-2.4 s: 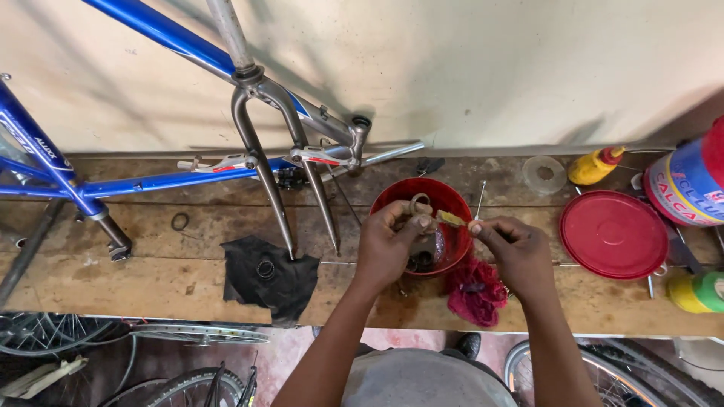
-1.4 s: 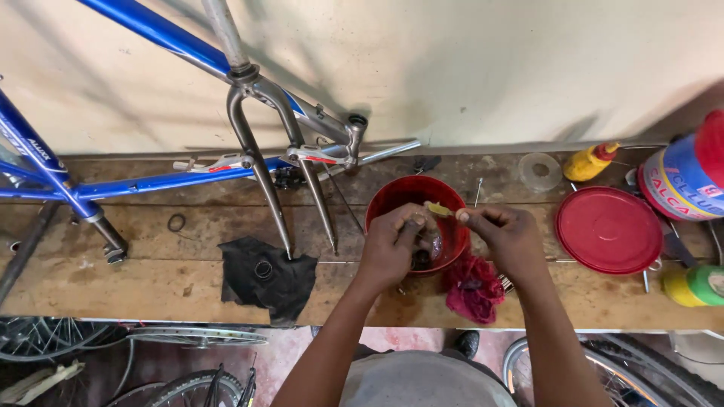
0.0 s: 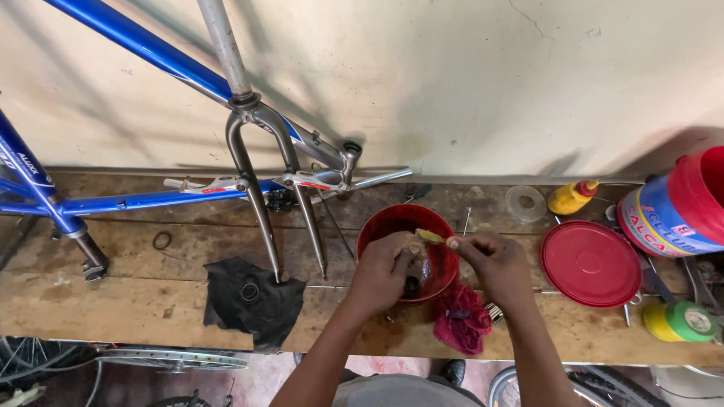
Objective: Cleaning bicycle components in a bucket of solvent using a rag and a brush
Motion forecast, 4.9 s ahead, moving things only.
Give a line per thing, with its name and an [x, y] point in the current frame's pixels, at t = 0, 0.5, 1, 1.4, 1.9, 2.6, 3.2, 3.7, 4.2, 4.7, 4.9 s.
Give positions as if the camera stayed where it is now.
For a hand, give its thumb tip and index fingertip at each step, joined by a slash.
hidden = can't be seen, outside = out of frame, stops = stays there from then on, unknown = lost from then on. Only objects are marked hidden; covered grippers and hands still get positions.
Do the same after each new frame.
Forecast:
small metal ring: [416, 245] [416, 244] [414, 244] [416, 244] [415, 244] [411, 237] [415, 239] [416, 236] [418, 237] [410, 230] [410, 235]
yellow toothbrush: [449, 242] [452, 243] [446, 243] [452, 244] [441, 242] [440, 235] [442, 237] [448, 238] [447, 240] [465, 242] [463, 240]
left hand: [412, 242]/[425, 244] [404, 238]/[417, 240] [414, 242]/[422, 238] [411, 240]/[423, 243] [414, 241]/[424, 245] [407, 234]/[417, 238] [411, 234]/[423, 238] [413, 236]/[425, 242] [411, 237]/[424, 242] [403, 233]/[416, 239] [403, 238]/[415, 230]
right hand: [449, 243]/[453, 242] [454, 244]/[456, 245] [447, 244]/[449, 245] [456, 239]/[457, 243] [442, 238]/[444, 239] [442, 236]/[443, 235] [444, 237]/[445, 235] [450, 233]/[449, 237] [450, 238]/[450, 239] [473, 240]/[474, 247] [466, 239]/[464, 246]

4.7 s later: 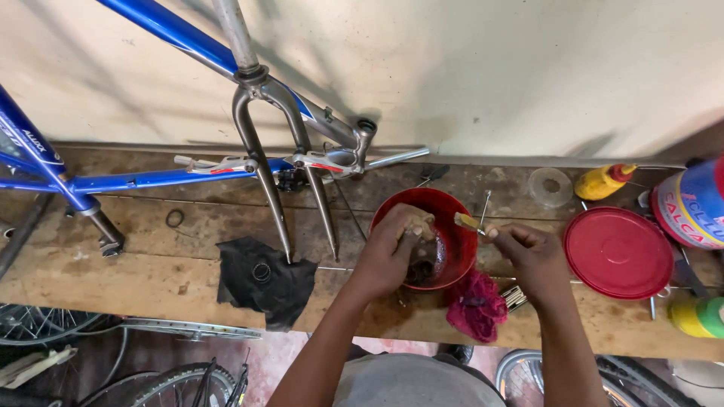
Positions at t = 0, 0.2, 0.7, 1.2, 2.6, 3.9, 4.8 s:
small metal ring: [428, 220] [427, 225] [432, 220] [431, 217] [429, 235] [427, 244] [419, 234]
yellow toothbrush: [484, 232] [482, 230] [471, 231] [467, 230] [466, 238] [449, 241] [479, 237]
left hand: [420, 224]/[433, 230] [419, 228]/[433, 220] [425, 230]/[429, 224] [424, 226]/[429, 225] [419, 233]/[428, 227] [426, 240]/[432, 239] [418, 243]/[420, 237]
right hand: [494, 230]/[494, 237] [486, 229]/[484, 236] [474, 229]/[472, 236] [475, 228]/[473, 237] [468, 238]/[474, 235] [454, 239]/[458, 238] [491, 248]/[491, 234]

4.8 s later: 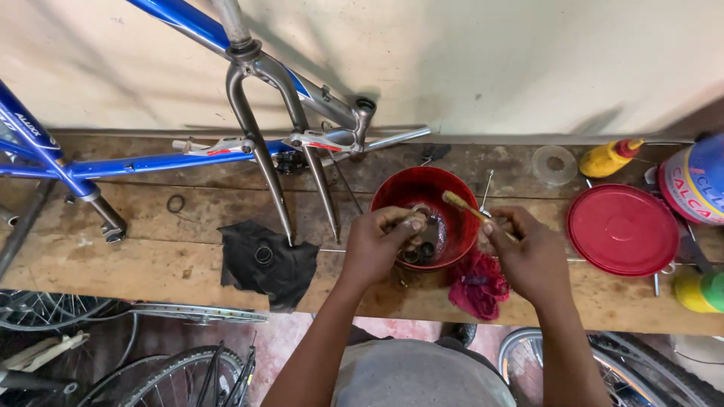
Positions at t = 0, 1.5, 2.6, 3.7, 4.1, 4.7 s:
small metal ring: [420, 214] [463, 226] [484, 233] [486, 227] [493, 230] [475, 240]
crimson rag: [477, 284] [513, 262] [505, 257] [504, 258] [488, 271] [479, 275]
left hand: [419, 223]/[421, 217] [453, 230]/[456, 229] [470, 231]/[472, 241] [469, 221]/[474, 238] [481, 227]/[486, 242] [466, 242]/[460, 252]
right hand: [493, 227]/[493, 213] [538, 256]/[548, 251] [535, 233]/[524, 237] [525, 228]/[521, 232] [508, 235]/[505, 234] [472, 257]/[473, 261]

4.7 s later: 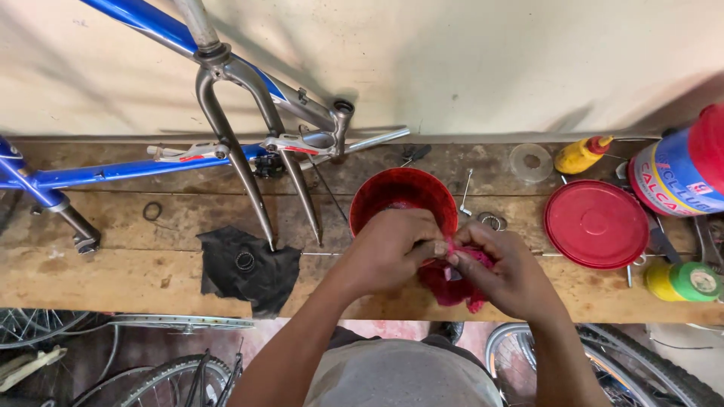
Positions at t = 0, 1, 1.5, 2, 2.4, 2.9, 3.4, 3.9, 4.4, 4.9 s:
small metal ring: [449, 243] [535, 197] [560, 205] [486, 234] [548, 202] [536, 205] [523, 209] [509, 213] [494, 209] [467, 215]
crimson rag: [456, 277] [510, 254] [525, 238] [516, 226] [525, 225] [511, 234] [537, 239] [497, 239] [499, 226] [466, 250]
left hand: [441, 246]/[435, 256] [461, 226]/[471, 209] [485, 246]/[504, 234] [514, 267]/[531, 245] [509, 267]/[536, 262] [507, 265]/[521, 250] [522, 269]/[519, 254] [481, 264]/[501, 244] [510, 262]/[519, 256] [450, 207]/[453, 213]
right hand: [448, 260]/[449, 264] [560, 206]/[565, 201] [586, 216]/[579, 215] [507, 240]/[495, 243] [571, 203]/[561, 209] [544, 225]/[533, 233] [549, 208]/[544, 212] [527, 220]/[516, 222] [511, 217]/[500, 211] [490, 218]/[475, 222]

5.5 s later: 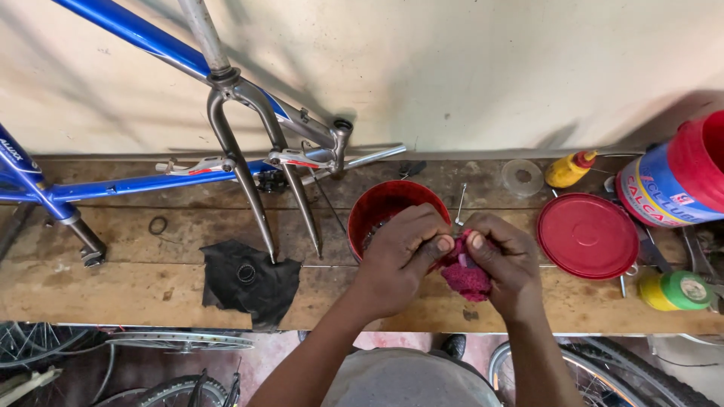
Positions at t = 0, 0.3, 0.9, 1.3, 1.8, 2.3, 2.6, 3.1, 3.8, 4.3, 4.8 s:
small metal ring: [458, 236] [457, 237] [431, 208] [437, 213] [440, 216] [437, 230] [444, 228] [450, 238] [444, 234] [454, 239] [466, 245]
crimson rag: [466, 271] [480, 264] [445, 237] [461, 235] [451, 254] [461, 251] [459, 258] [470, 258] [465, 249] [472, 267] [490, 252]
left hand: [448, 228]/[452, 250] [453, 239]/[452, 252] [424, 215]/[433, 222] [427, 220]/[438, 227] [427, 218]/[438, 229] [424, 230]/[429, 245] [434, 226]/[437, 238] [440, 238]/[443, 257] [429, 237]/[444, 248] [446, 269]/[445, 284] [450, 252]/[459, 248]
right hand: [471, 232]/[462, 251] [472, 229]/[477, 249] [446, 283]/[445, 219] [487, 220]/[473, 204] [462, 231]/[460, 218] [450, 235]/[446, 232] [453, 228]/[447, 226] [463, 235]/[461, 232] [474, 258]/[483, 212] [449, 273]/[458, 250] [496, 241]/[508, 221]

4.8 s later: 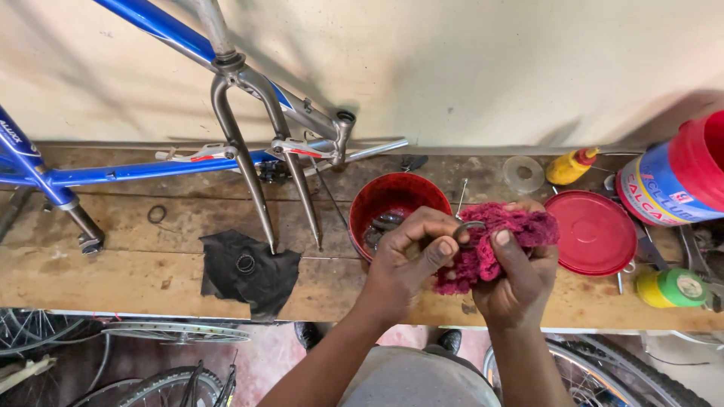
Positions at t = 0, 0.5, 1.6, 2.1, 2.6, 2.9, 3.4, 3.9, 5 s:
small metal ring: [469, 233] hidden [448, 223] [460, 233] [447, 224] [440, 219] [435, 225] [439, 207] [478, 240]
crimson rag: [492, 241] [489, 248] [476, 250] [490, 254] [465, 253] [474, 249] [462, 246] [454, 230] [438, 268]
left hand: [454, 239]/[462, 236] [460, 253]/[457, 266] [430, 226]/[443, 239] [442, 232]/[448, 244] [440, 267]/[437, 270] [426, 211]/[437, 229] [424, 216]/[436, 235] [424, 270]/[431, 240] [439, 270]/[417, 281]
right hand: [499, 230]/[511, 211] [471, 255]/[483, 233] [461, 251]/[472, 213] [483, 249]/[491, 236] [436, 252]/[451, 248] [443, 244]/[457, 239] [426, 247]/[433, 208] [414, 232]/[446, 194] [469, 251]/[481, 232]

